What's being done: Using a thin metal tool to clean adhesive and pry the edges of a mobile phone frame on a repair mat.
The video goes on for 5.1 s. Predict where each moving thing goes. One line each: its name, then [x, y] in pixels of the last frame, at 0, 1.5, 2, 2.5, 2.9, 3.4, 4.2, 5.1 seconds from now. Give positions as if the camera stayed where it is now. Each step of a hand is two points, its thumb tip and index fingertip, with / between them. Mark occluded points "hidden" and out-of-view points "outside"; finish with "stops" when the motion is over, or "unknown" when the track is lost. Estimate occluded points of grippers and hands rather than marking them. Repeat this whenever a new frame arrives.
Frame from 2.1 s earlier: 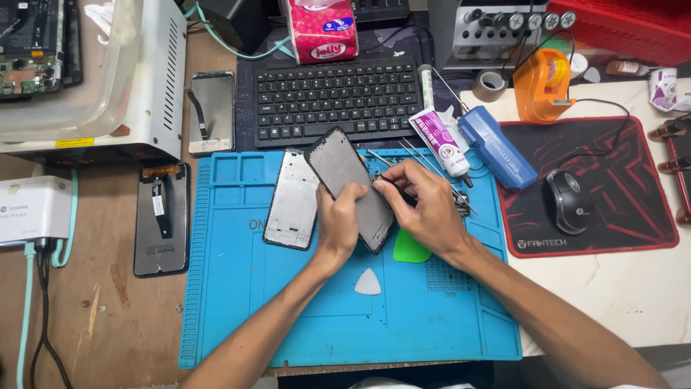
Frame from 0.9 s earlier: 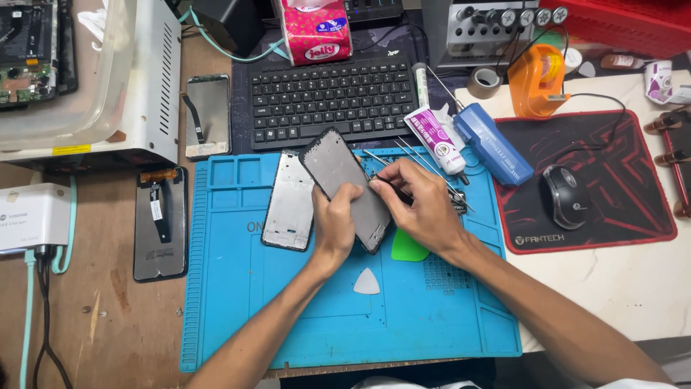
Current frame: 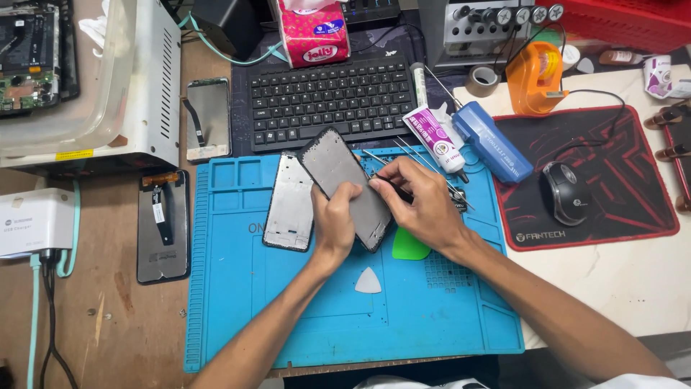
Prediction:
left hand: [369, 186]/[355, 175] [367, 182]/[351, 174] [358, 178]/[342, 172] [380, 181]/[366, 167] [370, 174]/[357, 159] [368, 170]/[350, 156] [370, 170]/[355, 158] [378, 173]/[360, 165]
right hand: [373, 183]/[376, 181] [374, 183]/[377, 180] [374, 183]/[377, 181] [384, 174]/[384, 174] [379, 184]/[376, 173] [379, 184]/[372, 172] [373, 181]/[368, 171] [372, 176]/[375, 169]

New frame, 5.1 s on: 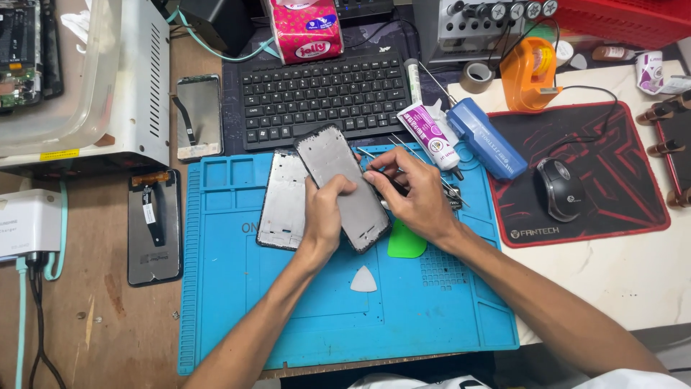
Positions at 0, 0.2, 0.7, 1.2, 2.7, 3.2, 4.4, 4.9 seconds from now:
black phone frame with grey plate: [342, 187] [344, 187] [334, 183] [341, 186] [330, 181] stops
left hand: [372, 171]/[353, 163] [372, 175]/[355, 167] [363, 165]/[344, 157] [369, 171]/[356, 164] [357, 163]/[337, 154] [362, 165]/[345, 158] [354, 164]/[338, 153] [362, 169]/[347, 159]

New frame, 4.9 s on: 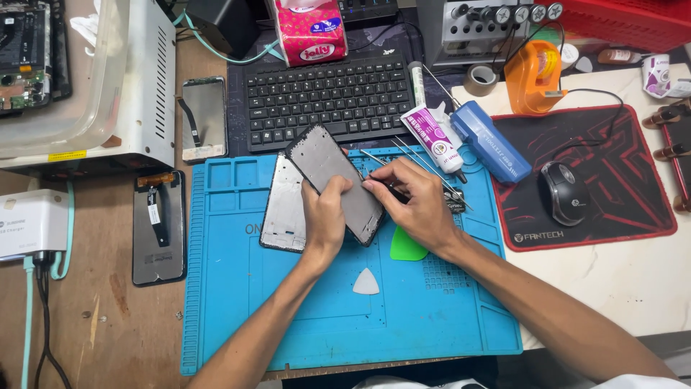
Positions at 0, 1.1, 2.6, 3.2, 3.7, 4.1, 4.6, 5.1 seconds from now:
left hand: [364, 172]/[350, 162] [362, 170]/[344, 160] [355, 182]/[348, 171] [353, 189]/[349, 173] [345, 177]/[333, 161] [353, 170]/[339, 156] stops

